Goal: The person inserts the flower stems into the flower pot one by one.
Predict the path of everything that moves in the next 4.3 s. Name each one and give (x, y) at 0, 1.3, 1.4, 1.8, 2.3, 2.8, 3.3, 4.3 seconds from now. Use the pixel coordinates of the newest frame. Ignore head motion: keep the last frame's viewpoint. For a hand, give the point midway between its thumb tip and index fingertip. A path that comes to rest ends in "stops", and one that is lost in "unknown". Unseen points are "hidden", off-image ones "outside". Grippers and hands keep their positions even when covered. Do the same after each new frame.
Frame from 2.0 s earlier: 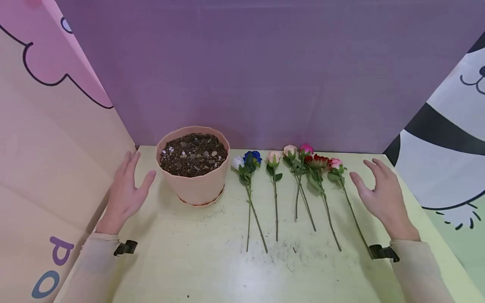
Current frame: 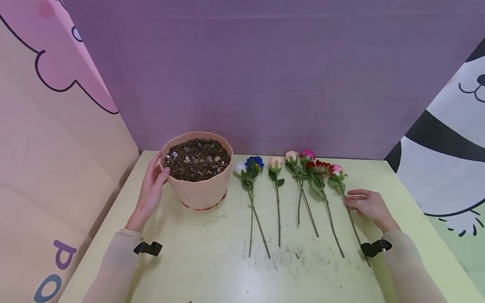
light pink rose: (343, 191) (359, 163) (359, 161) (353, 144) (339, 124) (320, 105) (303, 100) (244, 96)
right hand: (350, 195) (356, 169) (355, 166) (348, 153) (332, 137) (313, 118) (298, 112) (244, 112)

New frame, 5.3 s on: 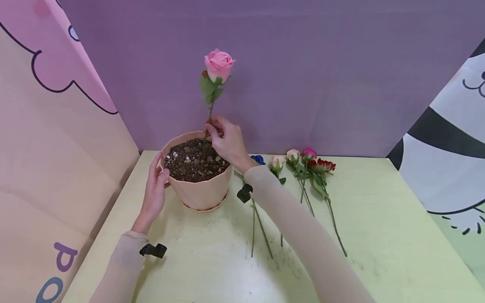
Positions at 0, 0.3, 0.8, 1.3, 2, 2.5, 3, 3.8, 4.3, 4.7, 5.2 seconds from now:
light pink rose: (212, 101) (210, 104) (201, 112) (198, 112) (201, 107) stops
right hand: (217, 127) (214, 132) (212, 136) (213, 137) (213, 129) (229, 133) (262, 134) (325, 157) (344, 181) (340, 193) (335, 197)

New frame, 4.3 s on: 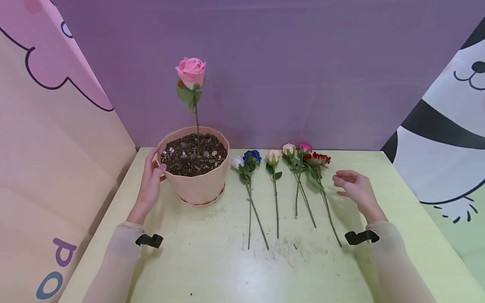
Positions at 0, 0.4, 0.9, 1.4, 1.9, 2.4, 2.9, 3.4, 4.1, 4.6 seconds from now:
red sunflower: (321, 186) (321, 186) (322, 187) (320, 185) (323, 175) (332, 166) (328, 154) (323, 120) (304, 98) (289, 86)
right hand: (339, 174) (335, 186) (330, 190) (328, 191) (331, 183) (331, 172) (328, 159) (318, 134) (299, 113) (282, 102)

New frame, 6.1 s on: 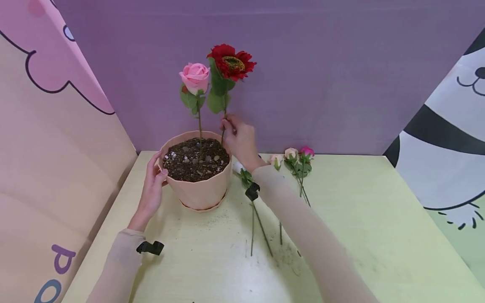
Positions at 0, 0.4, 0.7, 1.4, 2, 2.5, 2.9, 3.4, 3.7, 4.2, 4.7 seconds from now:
right hand: (232, 125) (233, 126) (232, 129) (233, 124) (240, 128) (256, 129) (271, 136) (305, 150) (313, 168) (310, 176) (309, 176)

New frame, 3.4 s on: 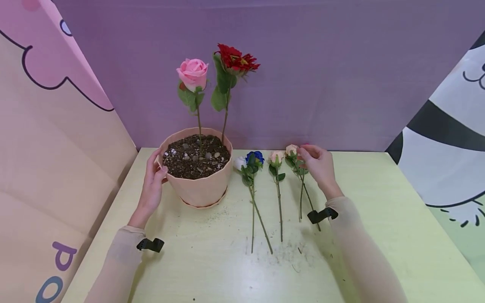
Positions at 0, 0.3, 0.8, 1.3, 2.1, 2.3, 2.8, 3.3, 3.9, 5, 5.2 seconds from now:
magenta rose: (303, 171) (303, 171) (303, 171) (304, 169) (313, 154) (313, 147) (317, 124) (314, 109) (289, 98) (227, 99) (225, 103)
right hand: (306, 147) (314, 165) (311, 173) (310, 173) (317, 158) (317, 152) (317, 135) (310, 120) (287, 112) (235, 113) (233, 117)

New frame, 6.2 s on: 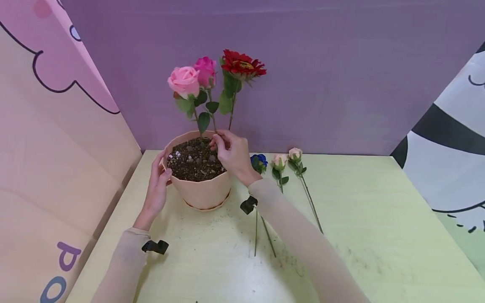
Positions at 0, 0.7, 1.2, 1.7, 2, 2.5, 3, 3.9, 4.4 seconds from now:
right hand: (223, 137) (224, 138) (227, 134) (235, 132) (244, 130) (264, 129) (287, 134) (316, 164) (314, 177)

